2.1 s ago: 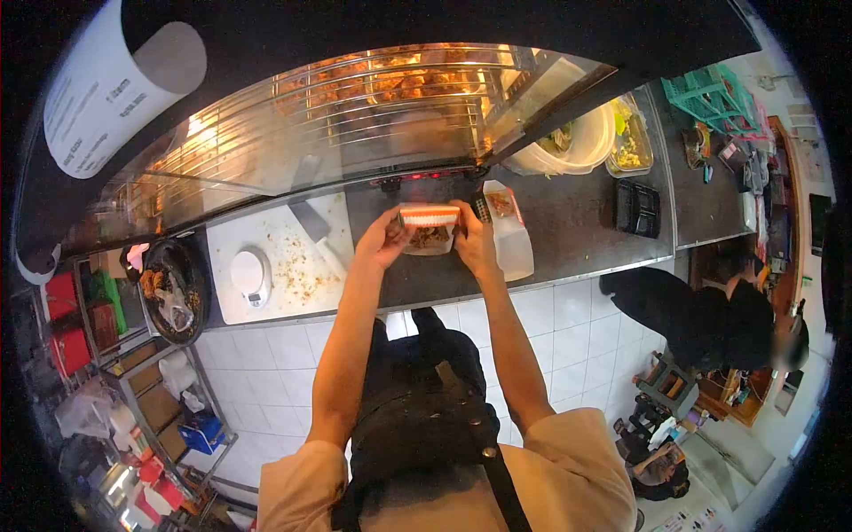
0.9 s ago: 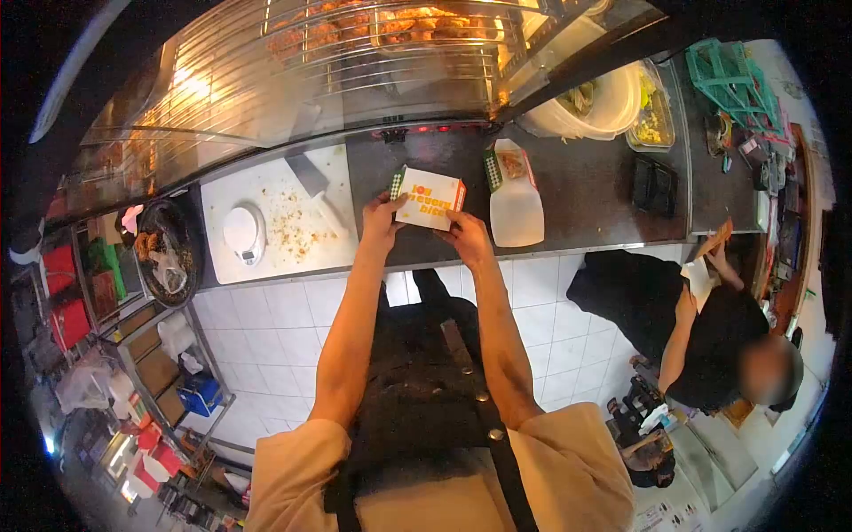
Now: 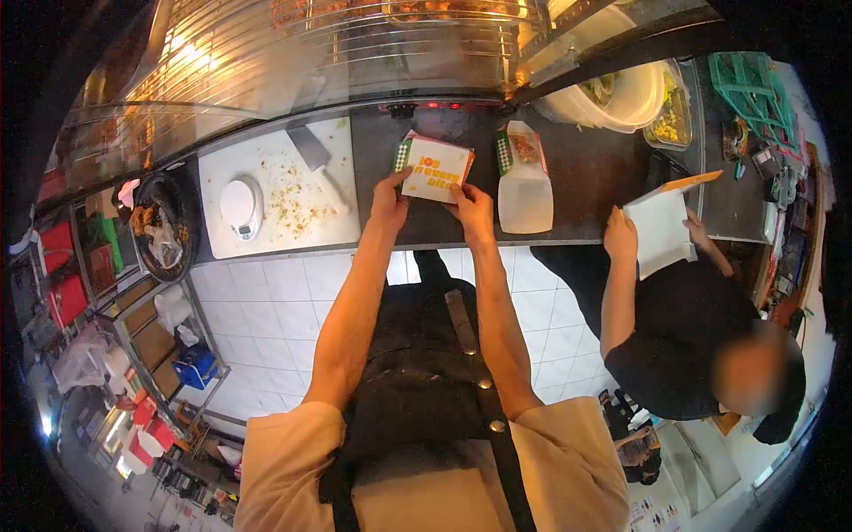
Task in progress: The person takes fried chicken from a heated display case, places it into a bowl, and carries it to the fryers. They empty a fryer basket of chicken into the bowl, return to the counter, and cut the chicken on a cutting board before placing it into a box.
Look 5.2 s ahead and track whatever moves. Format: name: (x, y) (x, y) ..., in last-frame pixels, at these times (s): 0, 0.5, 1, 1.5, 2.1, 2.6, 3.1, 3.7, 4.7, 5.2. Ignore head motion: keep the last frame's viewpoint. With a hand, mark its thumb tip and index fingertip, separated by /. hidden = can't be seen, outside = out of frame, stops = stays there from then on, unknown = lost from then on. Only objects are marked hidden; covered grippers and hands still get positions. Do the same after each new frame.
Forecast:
left hand: (405, 166)/(412, 164) (411, 166)/(403, 147) (416, 150)/(411, 137) (428, 152)/(420, 141) (250, 323)/(237, 316) (213, 467)/(205, 450) (272, 453)/(275, 446) (241, 462)/(241, 460) (158, 444)/(159, 442) (142, 433)/(142, 432)
right hand: (454, 184)/(450, 185) (450, 185)/(469, 156) (438, 191)/(450, 144) (443, 195)/(452, 145) (248, 312)/(249, 295) (254, 350)/(251, 347) (191, 413)/(192, 412) (190, 465)/(192, 463) (131, 434)/(132, 432) (115, 428)/(115, 427)

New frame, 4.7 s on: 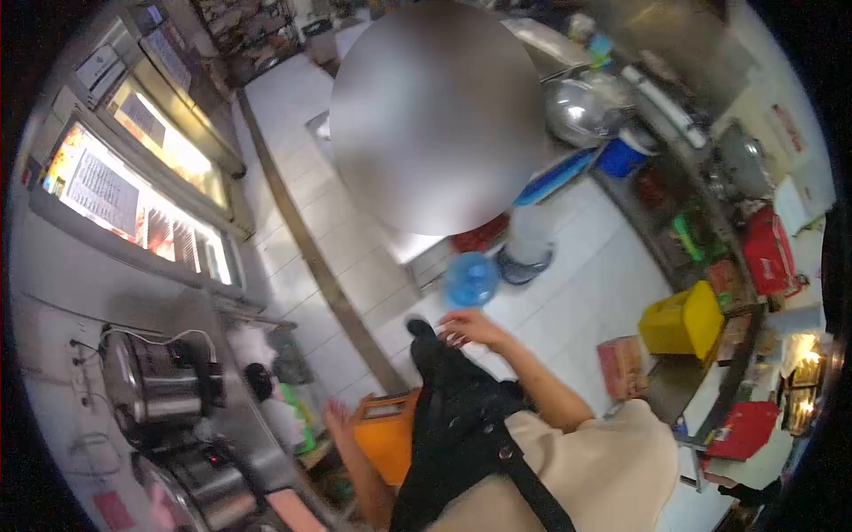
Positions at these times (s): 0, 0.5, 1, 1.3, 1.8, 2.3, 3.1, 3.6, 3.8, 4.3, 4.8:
large steel bowl: hidden hidden hidden hidden hidden hidden (432, 48) outside outside outside outside
left hand: (326, 402)/(330, 398) (230, 262)/(234, 263) (242, 123)/(245, 125) (268, 91)/(270, 97) (327, 48)/(327, 50) (383, 17)/(383, 20) (384, 14)/(385, 15) outside outside outside outside
right hand: (445, 327)/(440, 326) (244, 141)/(245, 142) (296, 80)/(296, 82) (332, 33)/(334, 35) (401, 18)/(402, 20) (501, 41)/(501, 43) (428, 56)/(434, 55) outside outside outside outside

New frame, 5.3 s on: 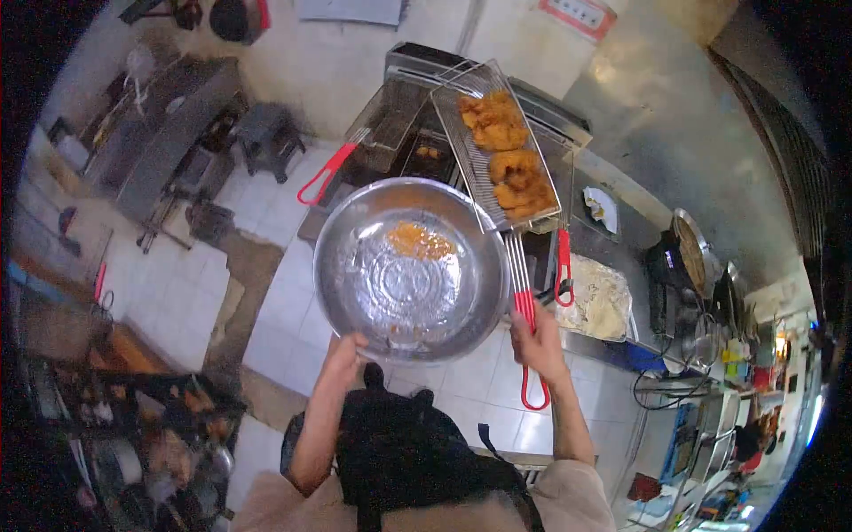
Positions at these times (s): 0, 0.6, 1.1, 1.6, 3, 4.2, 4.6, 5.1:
large steel bowl: (411, 270) (409, 299) (393, 297) (311, 342) (276, 373) (249, 347) (252, 345) (253, 340)
wire fryer basket with red handle: (497, 149) (462, 202) (452, 181) (501, 166) stops
wire fryer basket with red handle: (429, 157) (429, 157) (429, 157) (429, 157) (431, 175) (426, 171) stops
batch of fried chicken pieces: (505, 153) (412, 258) (401, 285) (323, 334) (288, 372) (260, 339) stops
left hand: (364, 341)/(368, 332) (388, 357)/(390, 350) (374, 367)/(382, 359) (322, 437)/(313, 422) (299, 437)/(296, 441) (265, 409)/(277, 409) (260, 408)/(275, 407) (267, 401)/(278, 393)
right hand: (516, 316)/(518, 326) (503, 383)/(505, 374) (495, 382)/(495, 364) (508, 251)/(502, 254) (397, 226)/(393, 232) (405, 232)/(402, 239) stops

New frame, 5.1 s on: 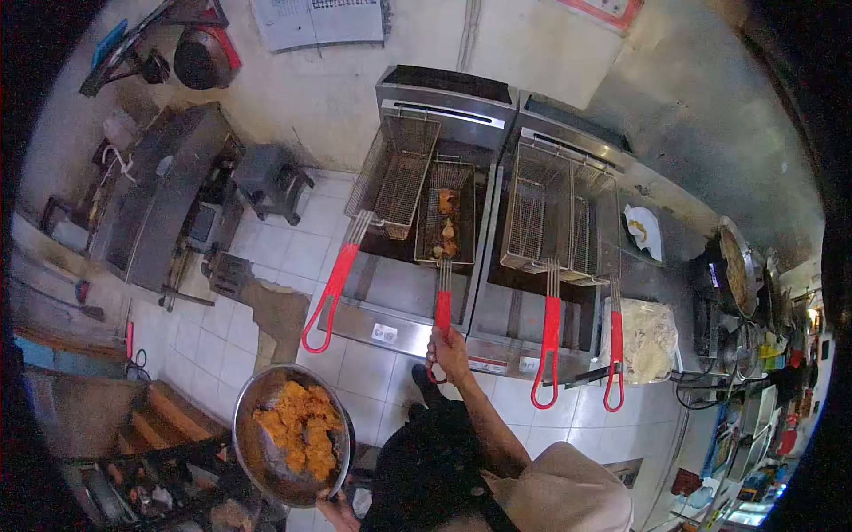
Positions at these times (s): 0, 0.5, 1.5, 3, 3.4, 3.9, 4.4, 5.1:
large steel bowl: (293, 435) (294, 437) (291, 438) (594, 489) (659, 504) outside hidden hidden
wire fryer basket with red handle: (446, 213) (447, 219) (469, 208) hidden hidden hidden hidden hidden
batch of fried chicken pieces: (301, 428) (301, 430) (298, 432) (591, 490) (657, 506) outside hidden hidden
left hand: (318, 491)/(327, 480) (313, 490)/(328, 486) (330, 491)/(324, 486) (595, 506)/(595, 501) (646, 523)/(646, 519) outside outside unknown
right hand: (434, 328)/(434, 338) (433, 321)/(433, 332) (443, 334)/(441, 344) outside outside outside outside outside

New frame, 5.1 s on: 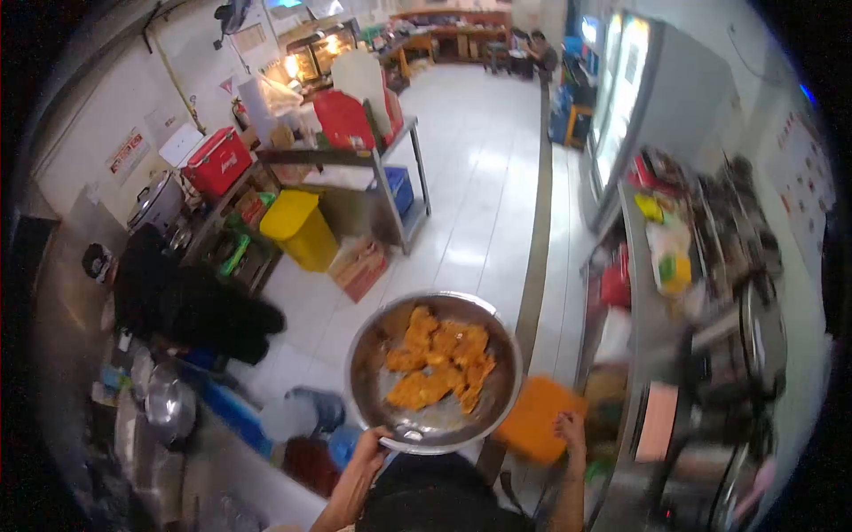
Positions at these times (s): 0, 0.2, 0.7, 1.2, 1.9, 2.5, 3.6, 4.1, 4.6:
large steel bowl: (433, 372) (438, 269) (473, 133) (431, 88) (360, 75) (328, 79) (320, 81) stops
batch of fried chicken pieces: (439, 360) (441, 269) (477, 139) (432, 93) (360, 80) (326, 84) stops
left hand: (388, 433)/(386, 432) (403, 306)/(401, 304) (455, 142)/(456, 147) (427, 96)/(427, 97) (373, 75)/(372, 76) (340, 77)/(339, 79) (331, 77)/(329, 79) (341, 52)/(339, 51) (345, 51)/(343, 50)
right hand: (562, 414)/(561, 412) (568, 305)/(565, 308) (537, 235)/(538, 240) (523, 118)/(525, 117) (390, 65)/(391, 66) (333, 75)/(332, 77) (344, 53)/(341, 56) stops

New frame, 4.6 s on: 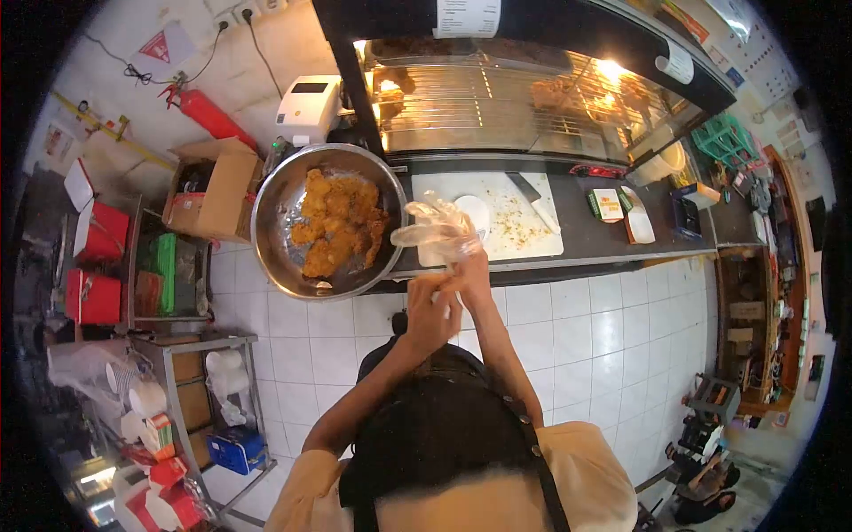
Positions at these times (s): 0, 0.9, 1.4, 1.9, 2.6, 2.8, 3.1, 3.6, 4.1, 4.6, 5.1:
white kitchen scale: (471, 217) (471, 217) (475, 216) (559, 201) (576, 214) stops
knife with white handle: (532, 198) (532, 198) (532, 198) (532, 198) (525, 194) (503, 209) (502, 208) (500, 205) (498, 203) (507, 198) (484, 213)
single fried chicken piece: hidden hidden hidden hidden (374, 240) (374, 240) (374, 240) (375, 228) (473, 223) stops
left hand: (459, 296)/(461, 284) (516, 268)/(524, 254) (488, 226)/(484, 189) (570, 212)/(569, 181) (469, 285)/(456, 273) (403, 358)/(392, 356) (401, 378)/(395, 376) (359, 381)/(359, 378) (404, 337)/(402, 335) (451, 243)/(447, 237) (502, 190)/(509, 186)
right hand: (456, 247)/(449, 241) (515, 219)/(484, 213) (571, 230)/(571, 226) (603, 264)/(596, 264) (533, 220)/(537, 213) (536, 239)/(534, 225) (443, 202)/(436, 189) (383, 220)/(375, 203) (487, 223)/(493, 207) (528, 224)/(525, 214) (500, 243)/(501, 240)

